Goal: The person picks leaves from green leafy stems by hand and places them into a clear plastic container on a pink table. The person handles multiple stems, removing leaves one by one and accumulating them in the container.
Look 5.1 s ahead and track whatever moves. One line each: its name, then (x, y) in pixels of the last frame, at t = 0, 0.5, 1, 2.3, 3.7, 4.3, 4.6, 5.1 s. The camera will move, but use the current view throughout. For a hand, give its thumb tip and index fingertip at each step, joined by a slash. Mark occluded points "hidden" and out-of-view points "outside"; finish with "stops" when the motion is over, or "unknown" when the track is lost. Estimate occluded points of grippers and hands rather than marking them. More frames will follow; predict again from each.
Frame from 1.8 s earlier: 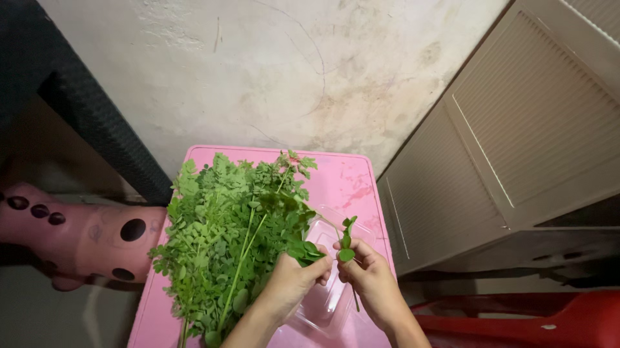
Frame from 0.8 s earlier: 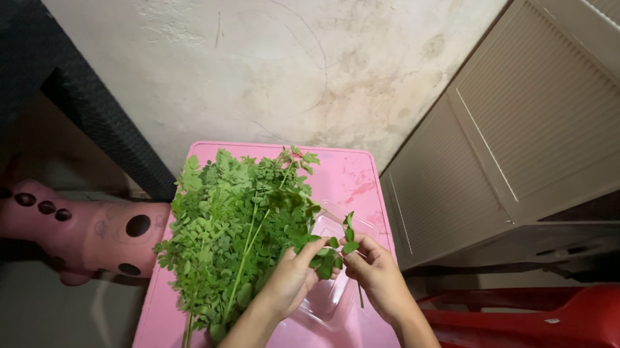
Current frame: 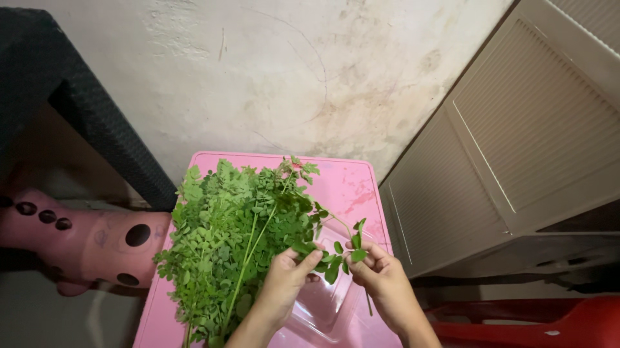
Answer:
left hand: (318, 252)/(325, 251) (307, 236)/(324, 249) (333, 257)/(340, 260) (342, 254)/(343, 253) (333, 267)/(337, 272) (342, 267)/(339, 263) (330, 266)/(330, 269) (336, 273)/(345, 274)
right hand: (350, 260)/(344, 247) (354, 260)/(343, 255) (354, 263)/(348, 261) (350, 262)/(345, 241) (355, 261)/(351, 244) (353, 266)/(347, 255) (351, 271)/(346, 253) (354, 267)/(351, 248)

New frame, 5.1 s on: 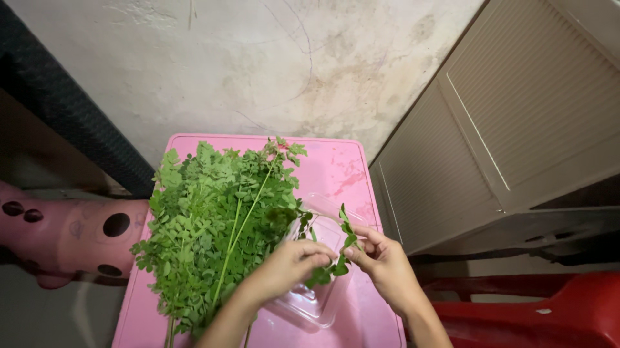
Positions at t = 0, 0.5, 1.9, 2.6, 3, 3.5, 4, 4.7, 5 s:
small green leafy sprig: (342, 226) (350, 218) (354, 215) (363, 212) (362, 210) (361, 213) (359, 211) (346, 224) (356, 216)
left hand: (329, 259)/(338, 258) (318, 245)/(318, 248) (320, 252)/(322, 254) (328, 251)/(330, 242) (328, 252)/(326, 249) (337, 258)/(333, 243) (334, 254)/(329, 237) (326, 249)/(324, 248) (324, 250)/(325, 240)
right hand: (347, 251)/(344, 231) (353, 243)/(355, 221) (356, 235)/(359, 218) (363, 233)/(366, 216) (363, 231)/(366, 214) (361, 234)/(365, 217) (357, 232)/(364, 216) (353, 243)/(351, 235) (364, 236)/(363, 231)

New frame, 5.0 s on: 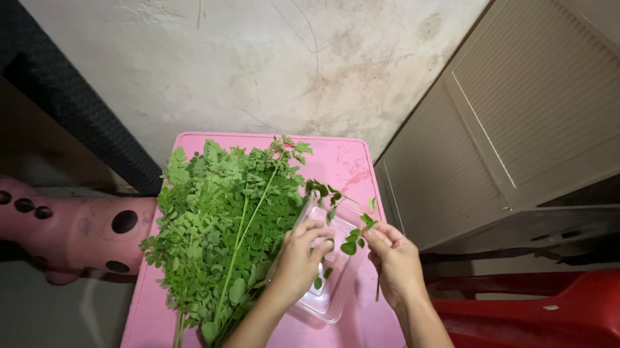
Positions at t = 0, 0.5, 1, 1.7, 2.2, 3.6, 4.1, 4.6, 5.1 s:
small green leafy sprig: (361, 212) (357, 209) (352, 214) (362, 217) (366, 213) (349, 206) (351, 202) (322, 215) (327, 224)
left hand: (329, 245)/(330, 236) (344, 254)/(341, 253) (346, 245)/(340, 237) (335, 243)/(333, 245) (331, 247)/(332, 246) (344, 247)/(309, 196) (334, 234)/(329, 215) (330, 235)/(340, 240) (332, 238)/(341, 234)
right hand: (369, 232)/(368, 227) (363, 230)/(362, 226) (358, 237)/(357, 232) (355, 241)/(357, 234) (360, 238)/(362, 233) (372, 227)/(356, 225) (351, 242)/(360, 224) (346, 242)/(357, 224) (345, 243)/(359, 228)

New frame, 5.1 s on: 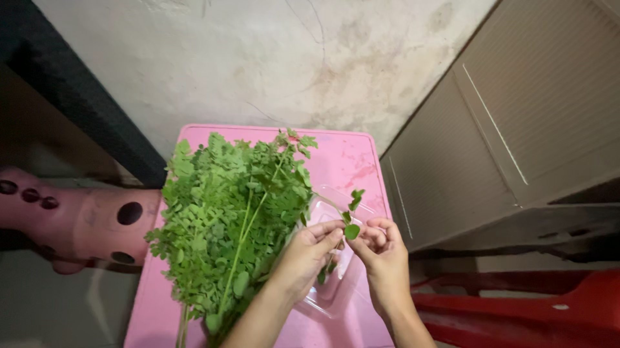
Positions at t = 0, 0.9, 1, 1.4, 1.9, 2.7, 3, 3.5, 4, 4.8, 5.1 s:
small green leafy sprig: (334, 217) (332, 189) (344, 198) (333, 202) (318, 198) (334, 196) (314, 202) (303, 201) (296, 205) (299, 210) (284, 216)
left hand: (339, 231)/(349, 228) (332, 229)/(333, 229) (331, 227)/(333, 225) (329, 224)/(331, 224) (325, 227)/(332, 227) (332, 239)/(333, 234) (328, 234)/(328, 232) (319, 232)/(318, 227) (308, 235)/(309, 229) (314, 247)/(315, 240) (313, 241)/(315, 237)
right hand: (353, 237)/(368, 222) (347, 235)/(338, 236) (344, 235)/(335, 238) (342, 237)/(335, 239) (349, 238)/(345, 242) (349, 239)/(346, 239) (345, 241)/(342, 243) (349, 245)/(347, 246) (363, 227)/(349, 220) (357, 228)/(342, 229) (366, 224)/(345, 232)

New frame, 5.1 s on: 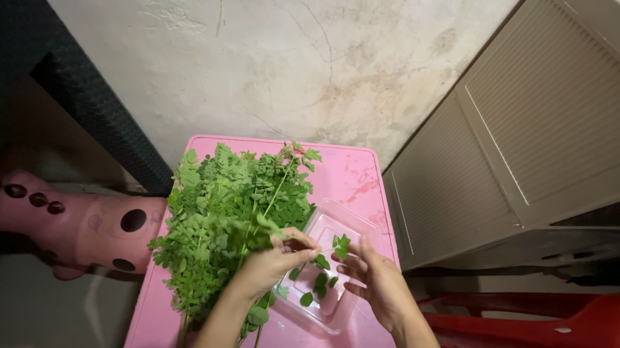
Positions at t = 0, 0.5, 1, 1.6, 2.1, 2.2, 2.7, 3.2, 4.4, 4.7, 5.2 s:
small green leafy sprig: (286, 230) (298, 221) (305, 220) (306, 223) (304, 225) (304, 225) (304, 223) (310, 230) (326, 228) (346, 216) (363, 241)
left hand: (314, 255)/(316, 251) (327, 248)/(322, 246) (335, 254)/(324, 252) (330, 257)/(323, 255) (325, 257)/(319, 254) (327, 259)/(322, 255) (328, 264)/(322, 260) (329, 272)/(324, 269) (337, 284)/(329, 278) (354, 283)/(344, 263) (337, 257)/(342, 259)
right hand: (366, 239)/(346, 246) (358, 245)/(354, 238) (350, 248)/(357, 227) (363, 242)/(346, 248) (357, 246)/(352, 244) (363, 246)/(349, 247) (368, 238)/(362, 239) (350, 245)/(341, 248) (351, 240)/(337, 244) (354, 236)/(351, 243) (352, 256)/(352, 253)

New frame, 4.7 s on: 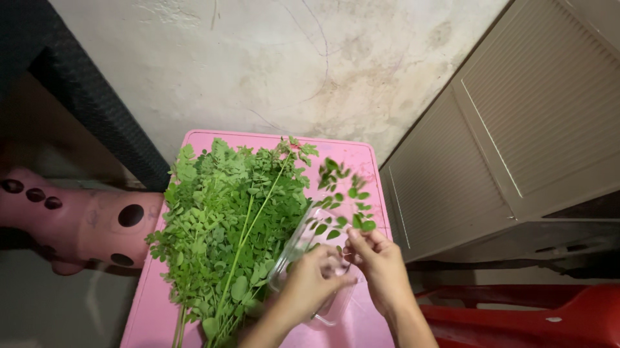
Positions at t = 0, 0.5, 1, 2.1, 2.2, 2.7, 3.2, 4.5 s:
small green leafy sprig: (345, 213) (363, 237) (382, 239) (357, 230) (360, 226) stops
left hand: (354, 279)/(343, 259) (336, 254)/(341, 256) (327, 256)/(331, 260) (346, 263)/(342, 257) (349, 265)/(345, 260) (346, 250)/(347, 246) (338, 250)/(337, 247) (343, 260)/(344, 253)
right hand: (353, 233)/(350, 239) (352, 252)/(352, 250) (370, 246)/(375, 240) (374, 245)/(371, 230) (377, 242)/(375, 230) (366, 245)/(375, 222) (368, 245)/(377, 224) (373, 242)/(383, 221)

